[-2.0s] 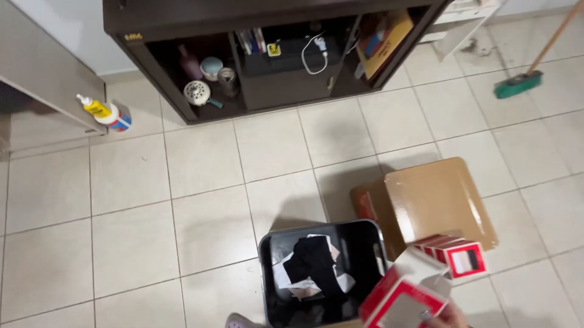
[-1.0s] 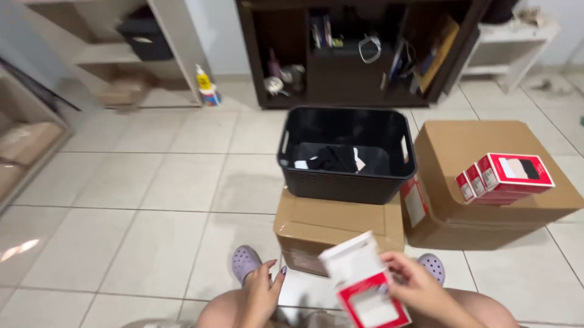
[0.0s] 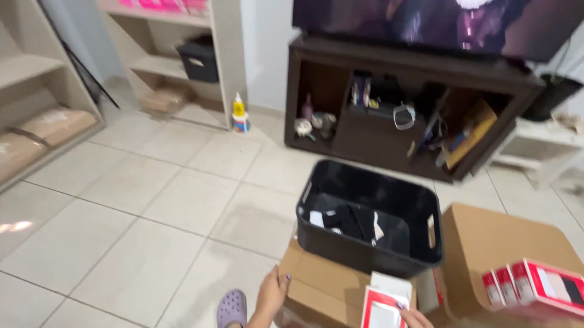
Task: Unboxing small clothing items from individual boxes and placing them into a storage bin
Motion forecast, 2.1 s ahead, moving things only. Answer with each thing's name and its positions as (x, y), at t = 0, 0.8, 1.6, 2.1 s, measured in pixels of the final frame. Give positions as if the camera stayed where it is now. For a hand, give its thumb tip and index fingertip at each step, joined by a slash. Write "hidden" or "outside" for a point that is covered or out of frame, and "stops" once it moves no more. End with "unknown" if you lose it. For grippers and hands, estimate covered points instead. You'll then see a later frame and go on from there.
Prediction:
taped brown cardboard carton: (338, 287) outside outside outside
left hand: (287, 274)/(280, 267) (289, 320)/(268, 327) outside (280, 319)/(281, 313)

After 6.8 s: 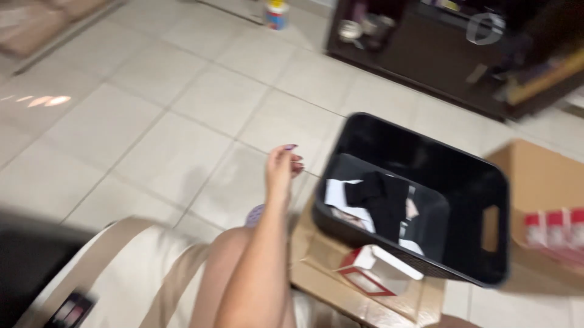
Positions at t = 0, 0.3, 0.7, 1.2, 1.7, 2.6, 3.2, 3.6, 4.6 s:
open red and white product box: (376, 272) (376, 272) (376, 272) (376, 272) (376, 272) (388, 281) (382, 280) stops
left hand: (291, 151)/(293, 148) (306, 144)/(308, 143) (308, 143)/(309, 141) (308, 142)/(310, 140) (330, 223)/(325, 239) (383, 286)/(364, 259) (352, 263)/(356, 263) (350, 261)/(356, 258) (353, 259)/(354, 254)

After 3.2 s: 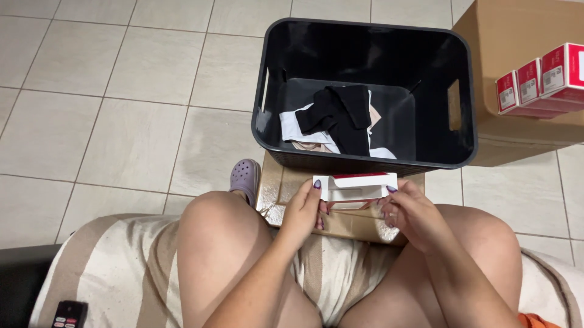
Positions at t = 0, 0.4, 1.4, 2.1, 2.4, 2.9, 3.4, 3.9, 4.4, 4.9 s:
open red and white product box: (355, 191) (352, 191) (352, 194) (355, 202) (354, 204) (354, 218) (354, 204) (353, 199) stops
left hand: (317, 185)/(324, 184) (315, 184)/(323, 179) (318, 182)/(320, 177) (330, 218)/(335, 185) (329, 229)/(334, 182) (331, 233)/(335, 200) (333, 226)/(338, 192) (331, 220)/(334, 186) (333, 221)/(334, 184) (333, 225)/(335, 184)
right hand: (392, 191)/(390, 188) (380, 206)/(380, 174) (360, 209)/(368, 177) (376, 219)/(386, 185) (381, 225)/(388, 191) (375, 207)/(374, 209) (377, 209)/(379, 197) (375, 211)/(380, 187) (376, 207)/(379, 184) (379, 205)/(382, 183)

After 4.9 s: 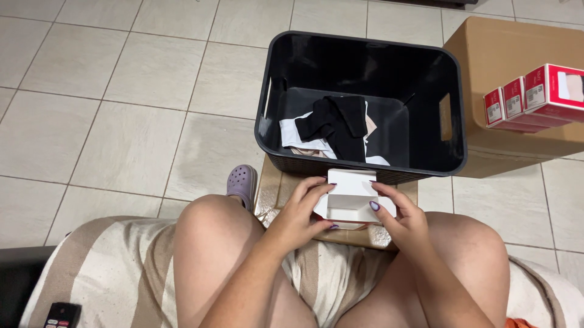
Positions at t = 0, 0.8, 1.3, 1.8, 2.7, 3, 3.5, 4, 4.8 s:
black underwear: (336, 123) (336, 123) (336, 123) (336, 123) (338, 126) (340, 124) (332, 81) (329, 302) outside
left hand: (331, 226)/(333, 185) (326, 219)/(332, 181) (324, 225)/(325, 174) (286, 175)/(283, 163) (172, 103)/(189, 110) (178, 101)/(193, 106) (216, 129)/(238, 117) (335, 310)/(344, 289) outside
right hand: (374, 208)/(378, 186) (376, 210)/(378, 190) (380, 203)/(383, 182) (422, 191)/(418, 182) (350, 110)/(368, 104) (355, 95)/(361, 95) (380, 110)/(375, 97) unknown

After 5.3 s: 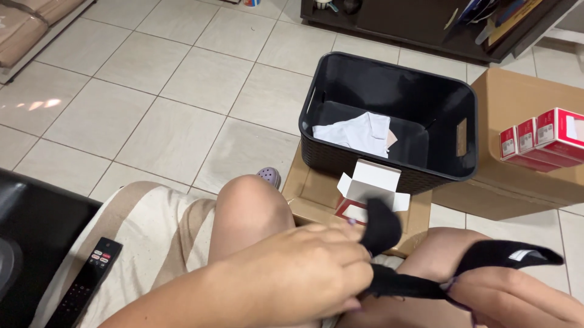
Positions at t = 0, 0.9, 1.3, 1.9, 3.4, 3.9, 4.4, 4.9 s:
black underwear: (424, 278) (455, 283) (413, 288) (419, 253) (417, 266) (418, 280) (368, 270) (396, 285)
left hand: (359, 305)/(351, 283) (400, 297)/(406, 279) (398, 321)/(384, 311) (401, 257)/(387, 252) (398, 270)/(415, 228) (408, 275)/(399, 213) (358, 233)/(375, 234) (371, 305)/(356, 283)
right hand: (512, 281)/(489, 303) (444, 323)/(445, 322) outside/(415, 317) (421, 274)/(427, 256) (434, 273)/(420, 251) (421, 265)/(409, 260) (404, 320)/(381, 296) (421, 256)/(401, 253)

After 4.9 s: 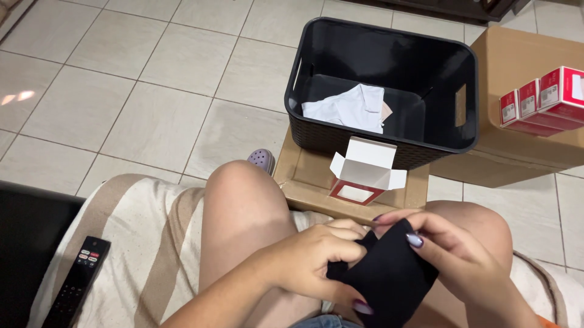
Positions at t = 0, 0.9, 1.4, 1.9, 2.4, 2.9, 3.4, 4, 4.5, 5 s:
black underwear: (391, 275) (370, 241) (376, 246) (359, 220) (366, 222) (357, 229) (362, 234) (358, 235) (377, 258) (368, 216)
left hand: (363, 299)/(348, 273) (366, 247)/(356, 199) (344, 237)/(320, 188) (346, 217)/(340, 209) (343, 215)/(357, 214) (341, 201)/(335, 197) (352, 209)/(351, 206) (358, 232)/(360, 213) (359, 254)/(379, 199) (345, 232)/(347, 201)
right hand: (417, 239)/(396, 237) (398, 233)/(392, 233) (408, 232)/(405, 233) (406, 225)/(408, 199) (374, 238)/(375, 206) (374, 226)/(362, 222) (373, 239)/(361, 217) (386, 232)/(373, 246) (387, 236)/(377, 250) (435, 215)/(437, 212)

